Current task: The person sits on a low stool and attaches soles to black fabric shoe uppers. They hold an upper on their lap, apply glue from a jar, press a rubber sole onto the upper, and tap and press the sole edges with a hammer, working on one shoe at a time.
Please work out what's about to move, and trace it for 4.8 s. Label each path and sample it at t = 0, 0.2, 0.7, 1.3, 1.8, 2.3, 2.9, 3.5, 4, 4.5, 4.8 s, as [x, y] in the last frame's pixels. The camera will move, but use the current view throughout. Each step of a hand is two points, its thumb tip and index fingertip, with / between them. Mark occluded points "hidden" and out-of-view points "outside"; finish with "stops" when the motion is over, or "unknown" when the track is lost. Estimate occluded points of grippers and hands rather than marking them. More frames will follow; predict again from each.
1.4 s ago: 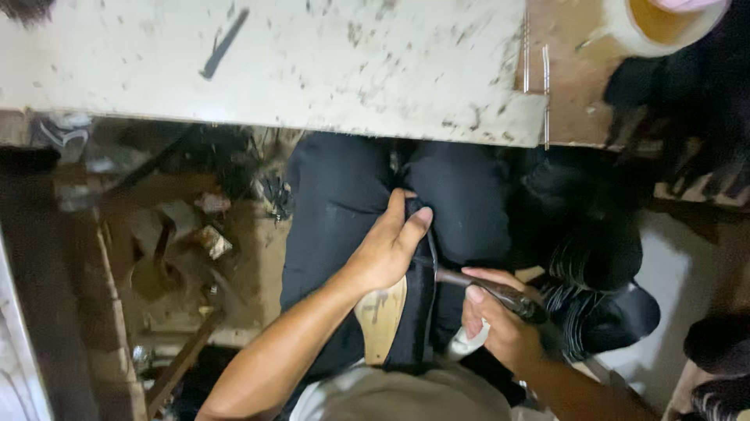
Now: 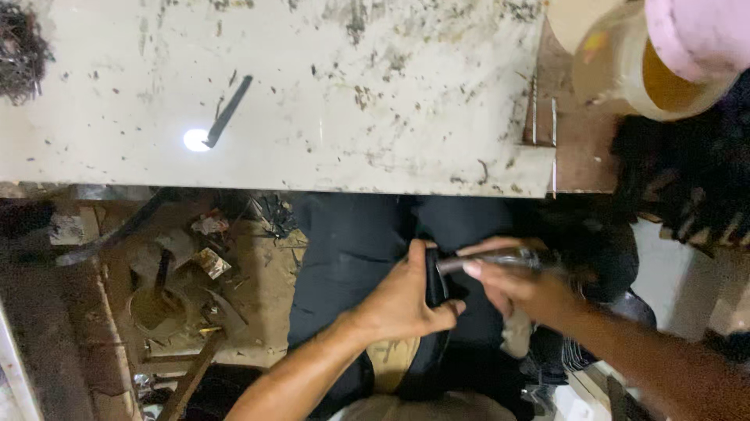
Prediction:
black shoe on a wooden last: [415, 331] [417, 328] [475, 410] outside [406, 275] [409, 274] [411, 281] [415, 286] [413, 337] stops
metal cobbler's hammer: [506, 264] [507, 260] [581, 385] [590, 367] outside [502, 408] [505, 348] [496, 289] [510, 332] [508, 341] [520, 305]
left hand: [459, 308]/[430, 248] [463, 307]/[438, 241] outside/[493, 375] outside [381, 279]/[437, 285] [394, 284]/[418, 275] [395, 293]/[423, 288] [397, 297]/[425, 291] [403, 297]/[408, 247] [427, 273]/[418, 257] [426, 267]/[421, 252]
right hand: [479, 271]/[465, 263] [483, 261]/[465, 248] [531, 390]/[510, 355] [543, 372]/[545, 321] outside/[488, 396] [458, 389]/[460, 365] [467, 345]/[465, 326] [463, 276]/[461, 270] [482, 332]/[467, 312] [468, 330]/[463, 305] [481, 310]/[470, 289]

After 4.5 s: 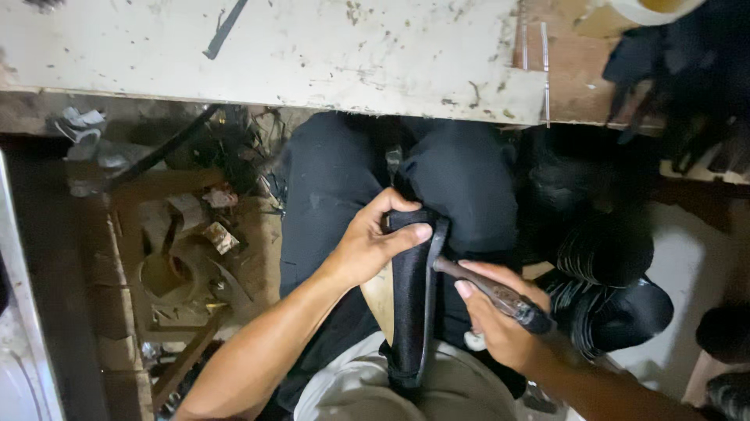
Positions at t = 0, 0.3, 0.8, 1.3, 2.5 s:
black shoe on a wooden last: [407, 296] [411, 293] [412, 293] [413, 288] [409, 401]
metal cobbler's hammer: [504, 299] [517, 264] [521, 244] [536, 220] [482, 400]
left hand: [424, 232]/[415, 217] [423, 225]/[419, 211] [429, 233]/[424, 218] [427, 233]/[423, 211] [365, 410]/[370, 354]
right hand: [464, 289]/[460, 266] [477, 268]/[467, 250] [483, 255]/[471, 239] [490, 234]/[475, 223] [426, 420]/[435, 336]

